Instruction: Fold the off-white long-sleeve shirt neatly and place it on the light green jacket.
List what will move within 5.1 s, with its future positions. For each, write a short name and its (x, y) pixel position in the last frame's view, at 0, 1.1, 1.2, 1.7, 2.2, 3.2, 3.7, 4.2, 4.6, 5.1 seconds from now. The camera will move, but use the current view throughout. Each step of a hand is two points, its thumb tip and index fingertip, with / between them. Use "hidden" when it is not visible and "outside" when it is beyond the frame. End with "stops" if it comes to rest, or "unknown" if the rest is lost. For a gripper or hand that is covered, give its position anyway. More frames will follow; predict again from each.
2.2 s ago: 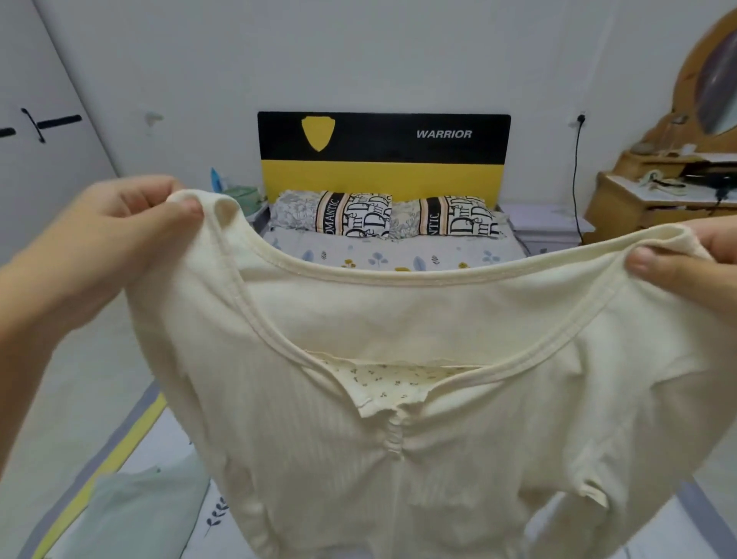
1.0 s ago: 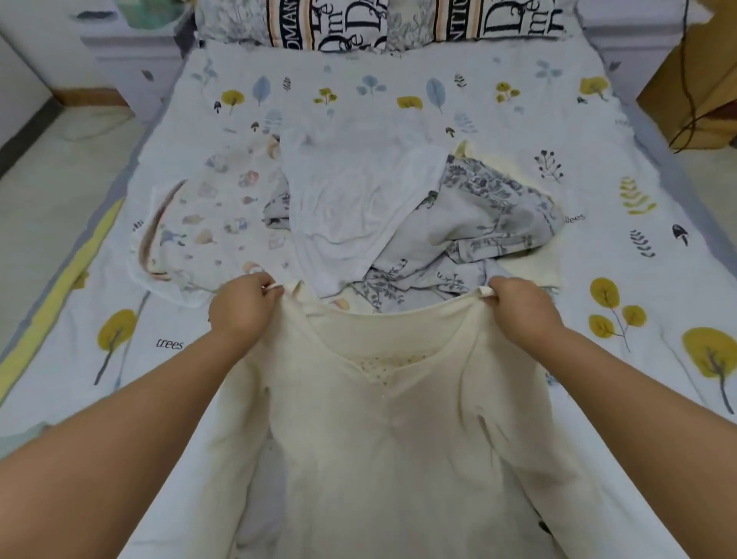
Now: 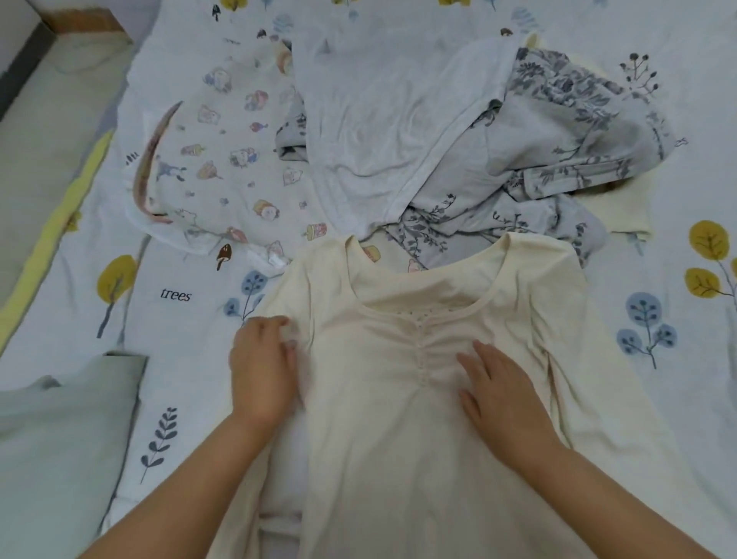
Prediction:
off-white long-sleeve shirt: (420, 438) (430, 454) (420, 453) (425, 438) (426, 437) (423, 438) (422, 435) (441, 443) (441, 443) (438, 437)
left hand: (281, 349)/(280, 324) (333, 310)/(345, 292) (343, 300)/(360, 272) (286, 280)/(292, 280) (274, 275)/(285, 266) (417, 371)/(404, 361) (399, 360)/(399, 337) (436, 412)/(432, 367) (434, 443)/(441, 392) (519, 458)/(525, 428)
right hand: (466, 404)/(467, 365) (438, 411)/(478, 393) (414, 410)/(464, 411) (481, 444)/(475, 420) (509, 490)/(491, 486) (487, 505)/(526, 488) (529, 546)/(534, 515) (515, 506)/(531, 468) (617, 523)/(619, 481) (730, 522)/(712, 523)

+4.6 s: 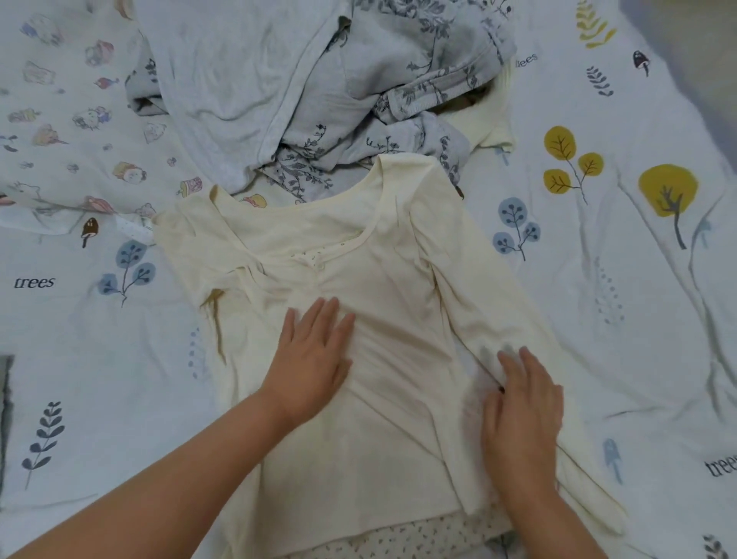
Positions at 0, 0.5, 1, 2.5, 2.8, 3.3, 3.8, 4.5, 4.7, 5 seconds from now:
off-white long-sleeve shirt: (351, 369) (346, 362) (342, 361) (345, 360) (349, 354) (334, 346) (339, 341) (346, 358) (346, 358) (338, 354)
left hand: (344, 369)/(344, 321) (417, 361)/(423, 335) (414, 363)/(422, 342) (305, 309)/(306, 303) (386, 262)/(382, 265) (350, 203)/(337, 194) (393, 197)/(380, 176) (357, 311)/(363, 268) (328, 308)/(324, 275) (310, 347)/(302, 350)
right hand: (500, 392)/(500, 358) (584, 367)/(571, 372) (506, 368)/(526, 377) (447, 282)/(443, 273) (400, 270)/(407, 259) (395, 271)/(404, 280) (406, 254)/(429, 249) (369, 307)/(376, 261) (389, 305)/(398, 270) (328, 357)/(339, 376)

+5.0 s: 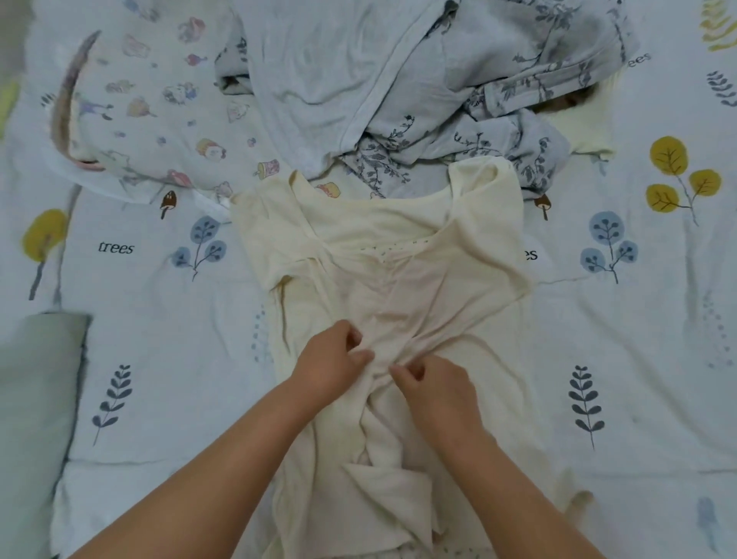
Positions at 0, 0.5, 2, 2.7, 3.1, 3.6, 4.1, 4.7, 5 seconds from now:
off-white long-sleeve shirt: (397, 357) (398, 363) (396, 378) (398, 377) (398, 370) (398, 366) (397, 370) (395, 379) (405, 387)
left hand: (372, 347)/(364, 349) (360, 351)/(341, 357) (293, 529)/(277, 519) (335, 411)/(325, 396) (315, 428)/(318, 390) (325, 419)/(300, 387) (277, 474)/(264, 468) (280, 534)/(255, 509) outside/(287, 533)
right hand: (391, 361)/(401, 382) (379, 397)/(390, 410) (422, 364)/(454, 325) (447, 305)/(439, 262) (464, 242)/(456, 233) (468, 343)/(481, 299) (546, 439)/(556, 463) (545, 504)/(561, 494) (573, 515)/(571, 459)

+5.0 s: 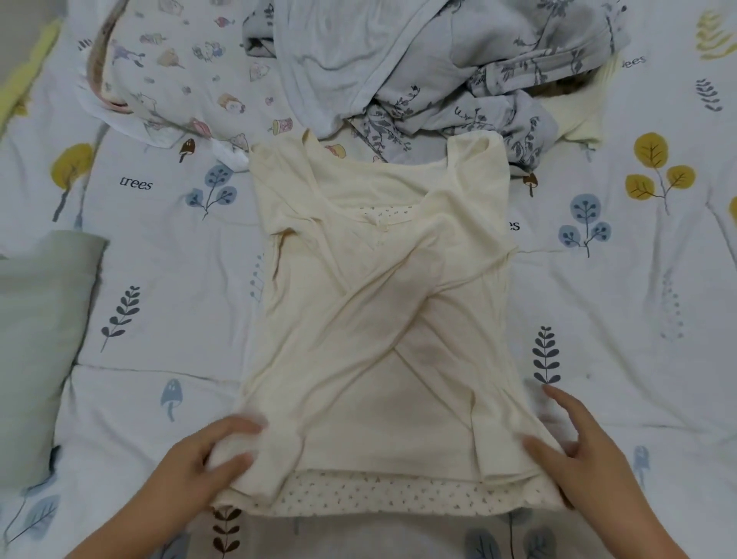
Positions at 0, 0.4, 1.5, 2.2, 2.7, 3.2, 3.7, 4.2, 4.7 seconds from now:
off-white long-sleeve shirt: (386, 323) (382, 262) (385, 227) (371, 311) (368, 312) (365, 313) (365, 313) (370, 314) (298, 290)
left hand: (250, 458)/(268, 431) (223, 283)/(234, 300) (264, 162)/(237, 180) (266, 307)/(251, 293) (248, 232)/(244, 248) (326, 298)/(315, 276) (328, 353)/(323, 321) (341, 322)/(337, 282) (275, 230)/(319, 232)
right hand: (520, 439)/(524, 391) (536, 287)/(526, 297) (515, 148)/(507, 176) (472, 316)/(472, 312) (483, 238)/(500, 246) (400, 301)/(419, 268) (403, 345)/(423, 330) (461, 312)/(461, 316) (294, 283)/(296, 251)

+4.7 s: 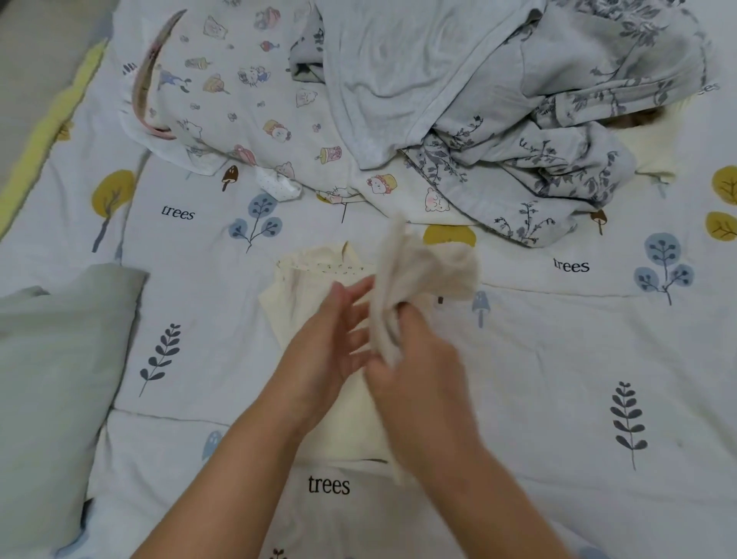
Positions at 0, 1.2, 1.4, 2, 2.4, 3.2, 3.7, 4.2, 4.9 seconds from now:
off-white long-sleeve shirt: (363, 346) (342, 356) (342, 359) (314, 379) (95, 422) outside outside stops
left hand: (346, 284)/(387, 282) (306, 346)/(260, 325) (319, 336)/(289, 340) (284, 343)/(258, 313) (69, 381)/(36, 338) outside outside/(15, 345) outside/(15, 349) (66, 308)/(96, 285)
right hand: (365, 343)/(367, 308) (396, 359)/(427, 319) (377, 354)/(398, 343) (356, 364)/(363, 341) (159, 403)/(164, 363) (49, 369)/(62, 365) (3, 429)/(31, 365) (7, 405)/(40, 374) (173, 342)/(196, 321)

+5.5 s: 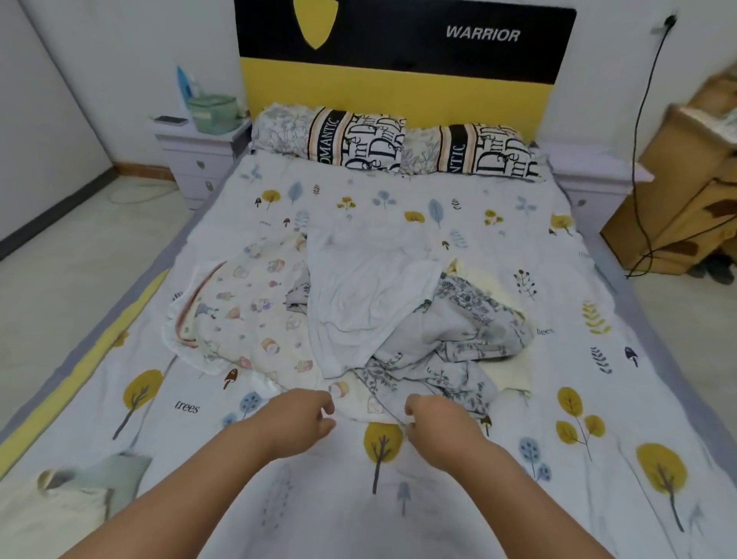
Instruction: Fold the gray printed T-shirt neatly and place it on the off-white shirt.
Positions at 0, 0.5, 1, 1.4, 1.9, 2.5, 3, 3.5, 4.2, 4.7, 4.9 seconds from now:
gray printed T-shirt: (366, 288) (366, 288) (371, 293) (372, 295) (364, 261) (369, 287) (369, 449) outside outside (359, 555) (365, 535)
left hand: (336, 411)/(335, 402) (353, 359)/(348, 351) (353, 369)/(358, 339) (301, 336)/(316, 336) (245, 171)/(258, 172) unknown
right hand: (413, 418)/(408, 407) (423, 329)/(414, 318) (426, 302)/(422, 295) (429, 330)/(420, 325) (438, 246)/(469, 237) unknown

